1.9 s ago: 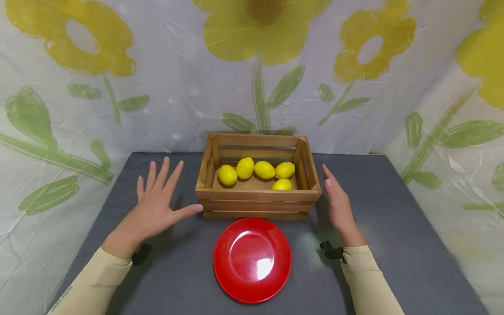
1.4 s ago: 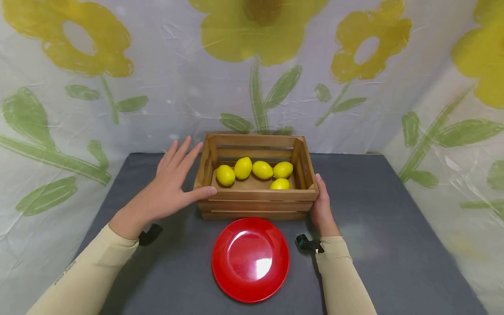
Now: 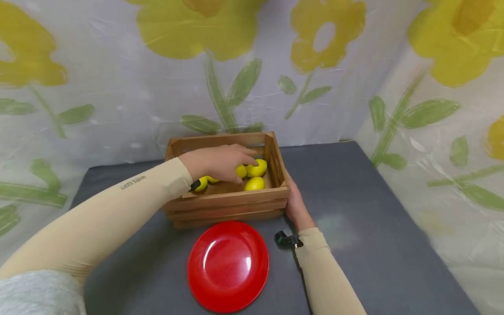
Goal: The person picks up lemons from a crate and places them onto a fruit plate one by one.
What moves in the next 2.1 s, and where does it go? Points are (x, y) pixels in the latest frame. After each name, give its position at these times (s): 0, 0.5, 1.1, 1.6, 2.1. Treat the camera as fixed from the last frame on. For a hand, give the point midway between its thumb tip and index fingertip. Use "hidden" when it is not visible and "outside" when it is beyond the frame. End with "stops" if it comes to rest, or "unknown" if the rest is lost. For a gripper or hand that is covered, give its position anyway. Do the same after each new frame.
left hand: (246, 175) (256, 183) (257, 184) (260, 187) (260, 190)

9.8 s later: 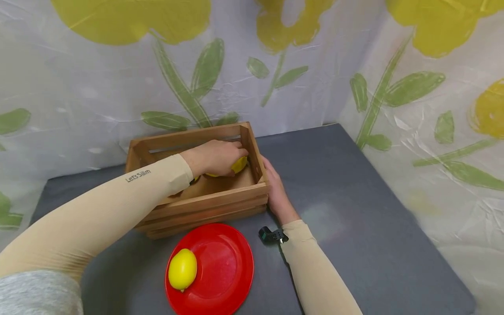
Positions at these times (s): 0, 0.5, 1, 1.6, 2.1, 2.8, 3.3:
yellow lemon: (239, 164) (239, 166) (238, 167) (239, 168) (238, 170) (223, 161) (205, 170)
left hand: (237, 165) (237, 166) (237, 166) (236, 169) (235, 171) (222, 166) (205, 175)

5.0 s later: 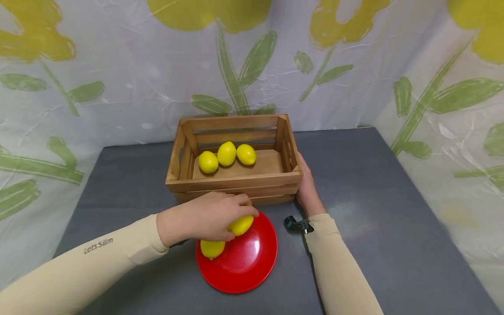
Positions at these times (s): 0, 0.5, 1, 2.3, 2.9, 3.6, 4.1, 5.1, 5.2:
left hand: (241, 226) (239, 226) (237, 228) (239, 224) (248, 209) (253, 168) (249, 156) stops

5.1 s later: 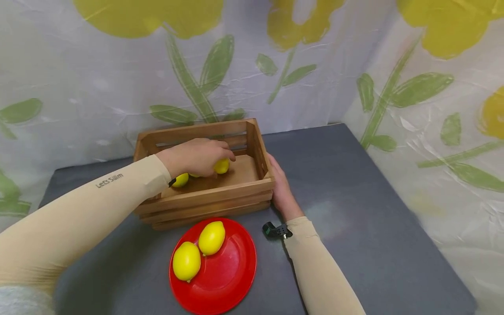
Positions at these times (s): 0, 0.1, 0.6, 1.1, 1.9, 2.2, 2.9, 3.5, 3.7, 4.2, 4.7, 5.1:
yellow lemon: (221, 164) (221, 164) (222, 165) (222, 166) (221, 168) (221, 167) (221, 164) (210, 164) (204, 166) (206, 177) (218, 204) (229, 229)
left hand: (221, 168) (221, 167) (222, 166) (221, 167) (217, 168) (217, 167) (218, 163) (207, 165) (203, 167) (204, 184) (217, 209) (227, 231)

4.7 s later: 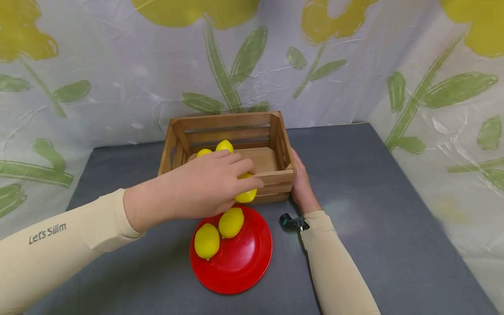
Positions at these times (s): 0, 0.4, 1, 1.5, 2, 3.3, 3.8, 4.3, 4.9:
yellow lemon: (245, 190) (253, 215) (256, 234) stops
left hand: (242, 195) (250, 218) (252, 236) (251, 241) (252, 244) (251, 241) (249, 233) (248, 207) (238, 167)

